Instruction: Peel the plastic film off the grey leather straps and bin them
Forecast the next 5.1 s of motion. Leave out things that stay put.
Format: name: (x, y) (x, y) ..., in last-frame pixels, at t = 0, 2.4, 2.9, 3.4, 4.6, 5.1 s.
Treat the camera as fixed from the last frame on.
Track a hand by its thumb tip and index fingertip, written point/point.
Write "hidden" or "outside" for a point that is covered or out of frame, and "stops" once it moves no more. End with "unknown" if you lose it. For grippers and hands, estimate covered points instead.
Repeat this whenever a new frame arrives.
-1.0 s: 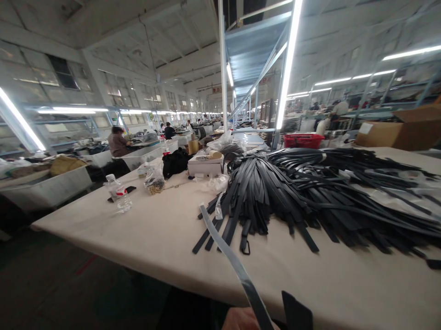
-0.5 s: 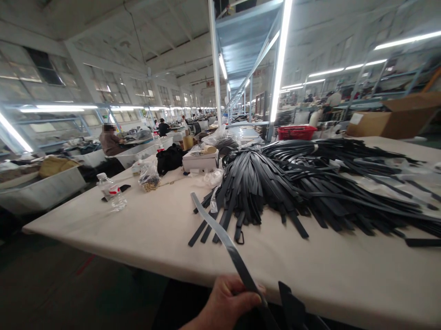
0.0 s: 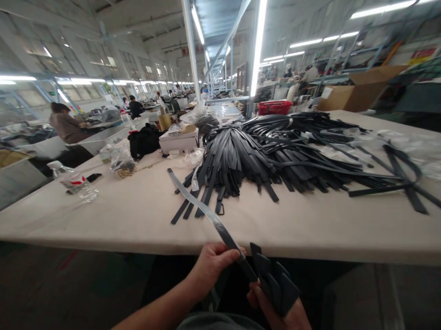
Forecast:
bunch of grey leather straps: (276, 286) outside outside outside (234, 240) (243, 233)
grey strap in plastic film: (220, 227) (355, 312) hidden hidden hidden hidden
left hand: (240, 250)/(243, 252) (277, 278)/(277, 261) (233, 248)/(238, 238) (247, 271)/(250, 254) (224, 246)/(231, 250) (199, 195)/(197, 185)
right hand: (261, 285)/(256, 290) outside unknown

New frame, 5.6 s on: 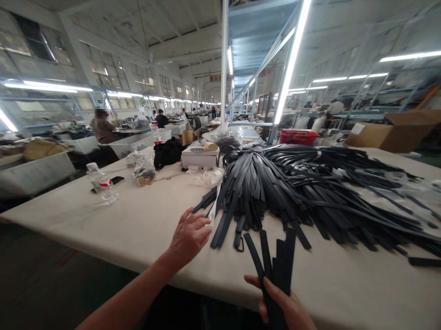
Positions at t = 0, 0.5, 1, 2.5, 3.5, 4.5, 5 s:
bunch of grey leather straps: (277, 280) (230, 258) (232, 262) hidden outside (163, 305) (167, 315)
clear plastic film strip: (212, 213) (215, 278) (222, 280) (218, 234) outside (122, 305) (120, 314)
left hand: (209, 230)/(214, 232) (213, 303)/(215, 287) (229, 289)/(230, 303) (235, 283)/(239, 289) outside (134, 313)/(139, 315) (134, 314)/(140, 315)
right hand: (264, 273)/(248, 277) (217, 259)/(214, 268) (224, 271)/(225, 283) unknown

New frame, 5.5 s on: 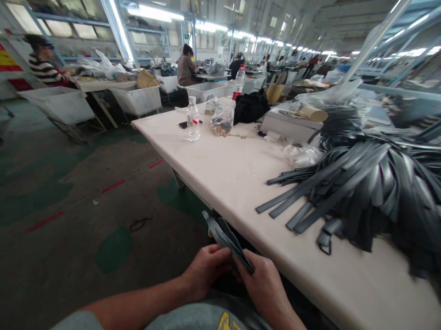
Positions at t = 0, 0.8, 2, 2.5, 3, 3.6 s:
bunch of grey leather straps: (236, 247) (252, 257) hidden outside outside hidden
clear plastic film strip: (216, 231) (234, 244) (206, 242) (253, 272) outside outside
left hand: (226, 244)/(228, 246) (244, 259)/(247, 265) (198, 215)/(200, 209) unknown
right hand: (238, 259)/(238, 274) (247, 262)/(246, 281) unknown

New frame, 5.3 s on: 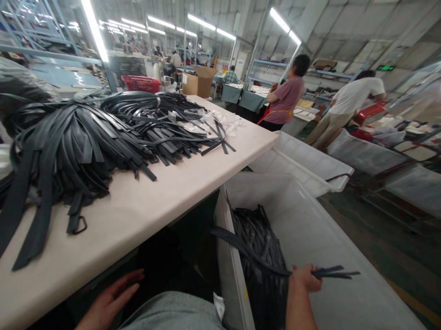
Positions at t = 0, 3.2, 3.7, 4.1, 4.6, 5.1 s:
bunch of grey leather straps: (286, 272) (116, 204) (20, 238) outside outside outside
left hand: (137, 281)/(142, 274) outside outside outside outside outside
right hand: (303, 248)/(299, 246) (97, 211)/(94, 225) outside unknown

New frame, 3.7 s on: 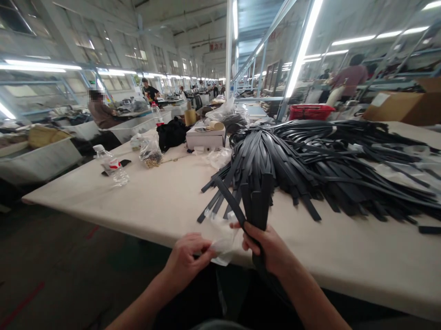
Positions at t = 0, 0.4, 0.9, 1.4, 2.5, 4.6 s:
bunch of grey leather straps: (256, 220) (242, 180) (238, 185) (240, 189) (218, 282) (190, 262)
clear plastic film strip: (222, 243) (214, 230) (210, 236) (218, 234) (149, 263) (151, 266)
left hand: (213, 251)/(215, 255) (217, 252)/(221, 246) (199, 278)/(205, 276) (215, 295)/(218, 302) (156, 265)/(160, 263) (170, 261)/(177, 261)
right hand: (243, 222)/(234, 227) (225, 173)/(225, 176) (225, 174)/(228, 175) (228, 178)/(229, 180) (214, 293)/(217, 304) (184, 270)/(198, 282)

